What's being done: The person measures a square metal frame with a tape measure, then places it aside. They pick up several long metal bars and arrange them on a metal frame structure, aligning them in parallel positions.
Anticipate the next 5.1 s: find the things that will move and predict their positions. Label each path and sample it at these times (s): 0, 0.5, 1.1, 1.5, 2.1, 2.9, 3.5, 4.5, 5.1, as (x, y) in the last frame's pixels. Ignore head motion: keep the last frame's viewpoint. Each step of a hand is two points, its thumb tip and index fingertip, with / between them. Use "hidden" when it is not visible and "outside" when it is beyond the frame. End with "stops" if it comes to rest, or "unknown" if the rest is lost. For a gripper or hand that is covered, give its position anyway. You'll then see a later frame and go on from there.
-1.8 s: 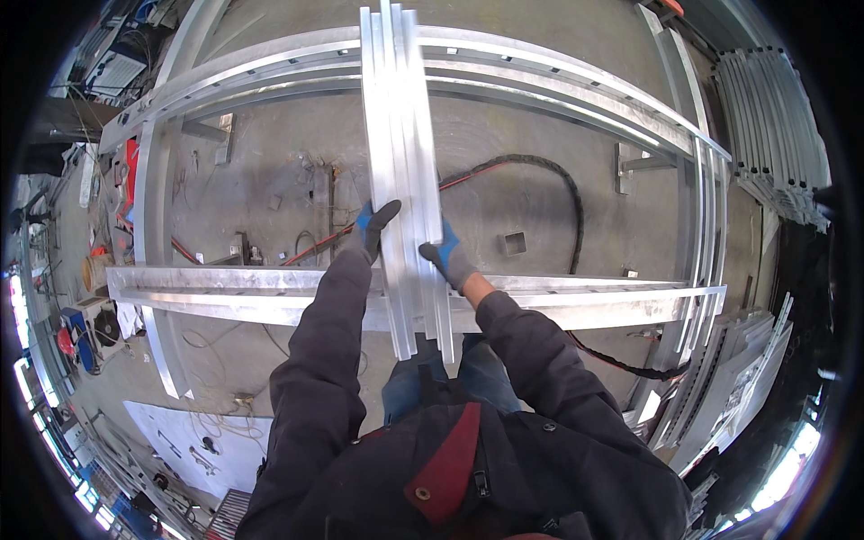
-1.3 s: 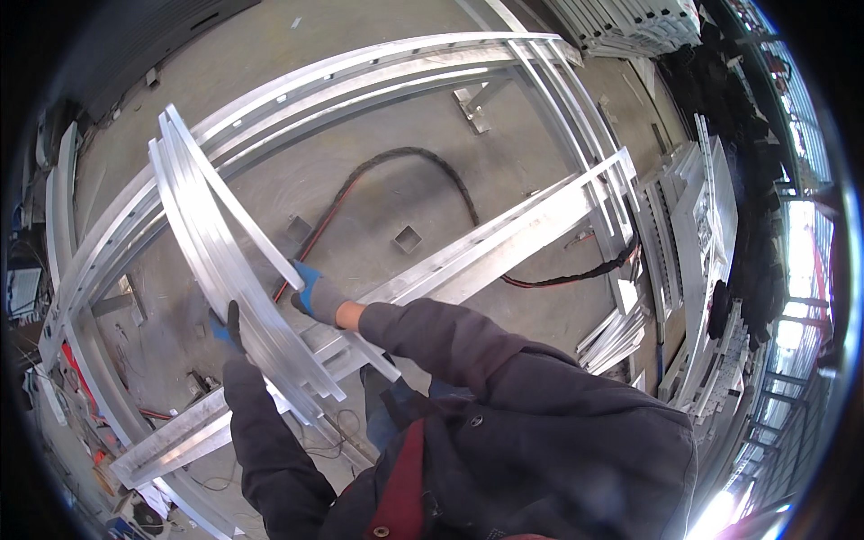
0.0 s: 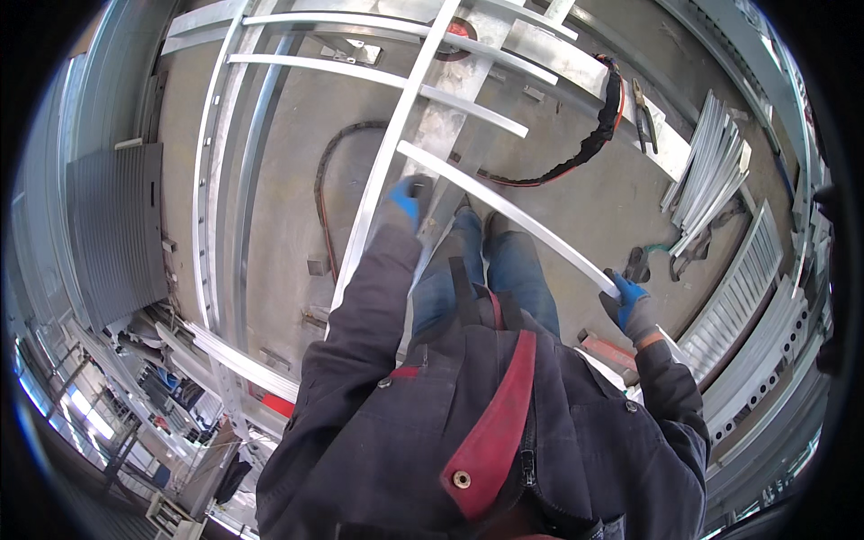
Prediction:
square aluminum bar: (543, 234) (573, 219) (562, 219) (566, 217) (578, 197) (547, 219) (533, 227) (551, 216) (541, 226)
long slotted aluminum rail: (358, 236) (377, 174) (377, 159) (375, 161) (366, 169) (358, 168) stops
left hand: (425, 182)/(419, 179) (379, 161)/(374, 151) (391, 163)/(379, 160) (389, 163)/(372, 158) (381, 170)/(371, 161) (378, 165)/(363, 156) (385, 163)/(368, 154) (377, 166)/(364, 151) (376, 164)/(356, 147)
right hand: (603, 295)/(607, 271) (624, 254)/(624, 228) (615, 248)/(613, 228) (617, 245)/(614, 224) (625, 221)/(621, 200) (587, 243)/(587, 232) (583, 257)/(585, 252) (569, 236)/(572, 217) (566, 243)/(568, 234)

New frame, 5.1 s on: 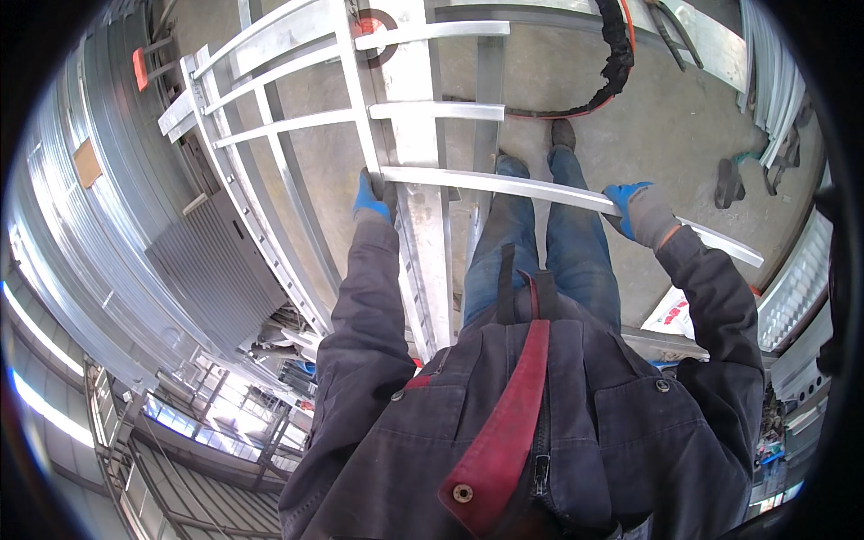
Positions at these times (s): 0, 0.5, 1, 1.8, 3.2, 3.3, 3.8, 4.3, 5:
square aluminum bar: (578, 197) (515, 186) (465, 168) (369, 165) (360, 164) (357, 165) (353, 162) (344, 142) (344, 142)
long slotted aluminum rail: (378, 189) (397, 164) (424, 145) (417, 149) (418, 144) (419, 146) (427, 189) (452, 232) (452, 232)
left hand: (389, 180)/(366, 168) (394, 181)/(375, 167) (400, 170)/(378, 163) (406, 175)/(381, 159) (403, 183)/(380, 158) (405, 184)/(378, 157) (409, 177)/(380, 162) (461, 341)/(463, 339) (456, 355)/(462, 355)
right hand: (611, 213)/(612, 199) (545, 197)/(545, 189) (624, 220)/(626, 184) (505, 179)/(500, 163) (505, 184)/(513, 173) (499, 185)/(507, 172) (490, 187)/(494, 155) (594, 216)/(605, 202) (449, 346)/(449, 326)

